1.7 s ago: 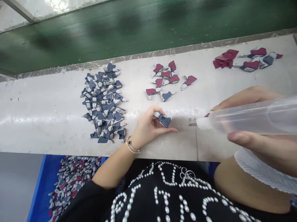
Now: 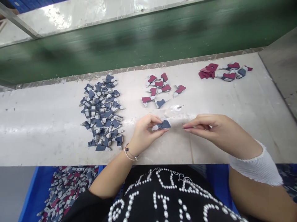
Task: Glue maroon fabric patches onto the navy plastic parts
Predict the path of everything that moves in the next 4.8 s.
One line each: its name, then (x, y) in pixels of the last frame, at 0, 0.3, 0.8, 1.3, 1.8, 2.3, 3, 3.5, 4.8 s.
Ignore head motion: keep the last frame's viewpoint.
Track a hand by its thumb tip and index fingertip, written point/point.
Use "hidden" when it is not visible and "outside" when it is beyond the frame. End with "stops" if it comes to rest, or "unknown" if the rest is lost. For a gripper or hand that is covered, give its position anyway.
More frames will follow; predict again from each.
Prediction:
navy and grey plastic part: (163, 125) (164, 123) (164, 124) (165, 125) (166, 127) (165, 127) (168, 129) (169, 127) (170, 133)
maroon fabric patch: (187, 128) (171, 123) (165, 128) (165, 127) (167, 130) (166, 128) (168, 133) (168, 131) (169, 137)
left hand: (169, 130)/(161, 124) (169, 130)/(161, 123) (167, 129)/(162, 125) (171, 132)/(164, 126) (172, 137)/(165, 129) (170, 136)/(162, 129) (170, 138)/(167, 134) (170, 134)/(166, 126) (176, 143)/(164, 138)
right hand: (185, 128)/(183, 130) (175, 131)/(171, 132) (169, 127)/(166, 127) (169, 123)/(172, 128) (169, 124)/(169, 130) (169, 129)/(163, 123) (168, 126)/(168, 132) (169, 129)/(166, 129) (172, 137)/(168, 136)

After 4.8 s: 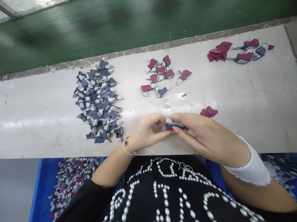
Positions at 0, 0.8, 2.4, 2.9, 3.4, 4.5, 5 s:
clear plastic glue bottle: (179, 97) (179, 97) (179, 97) (179, 97) hidden (209, 112) (210, 115)
navy and grey plastic part: (173, 125) (172, 127) (145, 80) stops
navy and grey plastic part: hidden hidden (115, 80) (133, 105) (151, 99) (164, 112) (165, 114)
maroon fabric patch: (171, 129) hidden (145, 80) stops
left hand: (179, 134)/(165, 130) (173, 133)/(164, 131) (121, 80)/(116, 76) (143, 110)/(133, 101) (154, 94)/(151, 91) (174, 123)/(168, 110) (175, 125)/(170, 113)

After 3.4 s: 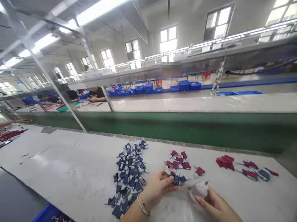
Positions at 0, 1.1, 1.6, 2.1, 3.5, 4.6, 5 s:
clear plastic glue bottle: hidden (210, 200) (207, 199) (204, 198) (204, 199) (197, 194) (200, 195)
navy and grey plastic part: (173, 177) (184, 195) (184, 198) (185, 199) (183, 195) (186, 206) (185, 203)
left hand: (175, 174)/(173, 171) (192, 210)/(187, 196) (193, 213)/(188, 199) (193, 213)/(189, 199) (192, 210)/(186, 196) outside/(189, 206) (193, 219)/(187, 201)

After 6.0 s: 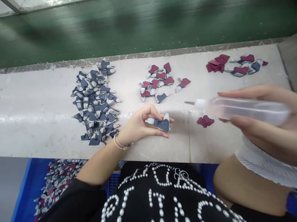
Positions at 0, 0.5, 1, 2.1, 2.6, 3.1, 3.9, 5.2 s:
clear plastic glue bottle: (244, 111) (179, 108) (182, 106) stops
navy and grey plastic part: (161, 124) (162, 117) (162, 118) (163, 113) (159, 108) (158, 108) (159, 109) (163, 117)
maroon fabric patch: (202, 122) (198, 122) (195, 122) (172, 150) (168, 153) (170, 151) (173, 148) (165, 119)
left hand: (168, 138)/(159, 121) (169, 127)/(162, 116) (169, 126)/(162, 117) (167, 121)/(161, 113) (164, 115)/(155, 109) (163, 114)/(155, 108) (163, 116)/(156, 108) (167, 126)/(162, 117)
right hand: (225, 114)/(225, 101) (181, 116)/(183, 101) (192, 123)/(190, 121) (179, 130)/(178, 132) (171, 148)/(168, 155) (172, 148)/(170, 151) (174, 144)/(173, 150) (168, 120)/(172, 122)

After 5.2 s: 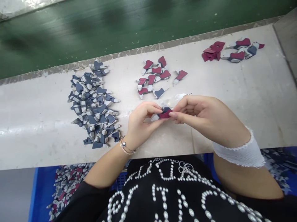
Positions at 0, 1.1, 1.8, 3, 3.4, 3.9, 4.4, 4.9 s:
clear plastic glue bottle: (178, 99) (178, 99) (178, 99) (178, 99) (178, 99) (178, 99) (178, 99) (182, 105)
navy and grey plastic part: (163, 112) (167, 120) (170, 124) (169, 122) (170, 120) (173, 124) (145, 80) (145, 80)
maroon fabric patch: (165, 115) (167, 123) (169, 127) (170, 124) (172, 126) (173, 129) (145, 79) (145, 79)
left hand: (168, 121)/(162, 112) (173, 131)/(160, 127) (175, 135)/(163, 130) (173, 127)/(163, 125) (176, 129)/(166, 123) (172, 129)/(163, 124) (131, 77)/(127, 79) (114, 95)/(111, 90)
right hand: (168, 115)/(173, 117) (170, 124)/(170, 122) (173, 124)/(173, 127) (173, 125)/(171, 126) (175, 124)/(166, 122) (180, 132)/(167, 117) (184, 110)/(196, 113) (172, 107)/(168, 100)

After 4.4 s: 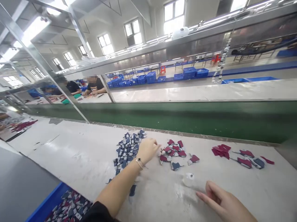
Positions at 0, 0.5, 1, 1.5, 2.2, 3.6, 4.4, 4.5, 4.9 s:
clear plastic glue bottle: (188, 181) (190, 180) outside (204, 189) (193, 186) (186, 186) (185, 188) (186, 189) (189, 192)
navy and grey plastic part: hidden (142, 149) (143, 150) (178, 193) (179, 198) (176, 196) (175, 194) stops
left hand: (160, 145)/(157, 145) (145, 151)/(145, 147) (148, 151)/(147, 151) (182, 211)/(182, 193) (183, 210)/(182, 197) (186, 217)/(179, 196) (185, 215)/(178, 194) (184, 212)/(178, 193) (183, 213)/(177, 191)
right hand: (196, 189)/(211, 203) (185, 180)/(184, 174) outside/(212, 208) (197, 203)/(196, 188) (181, 195)/(190, 192) (178, 193)/(189, 194) (176, 195)/(186, 195) (175, 195)/(187, 197) (178, 198)/(188, 199)

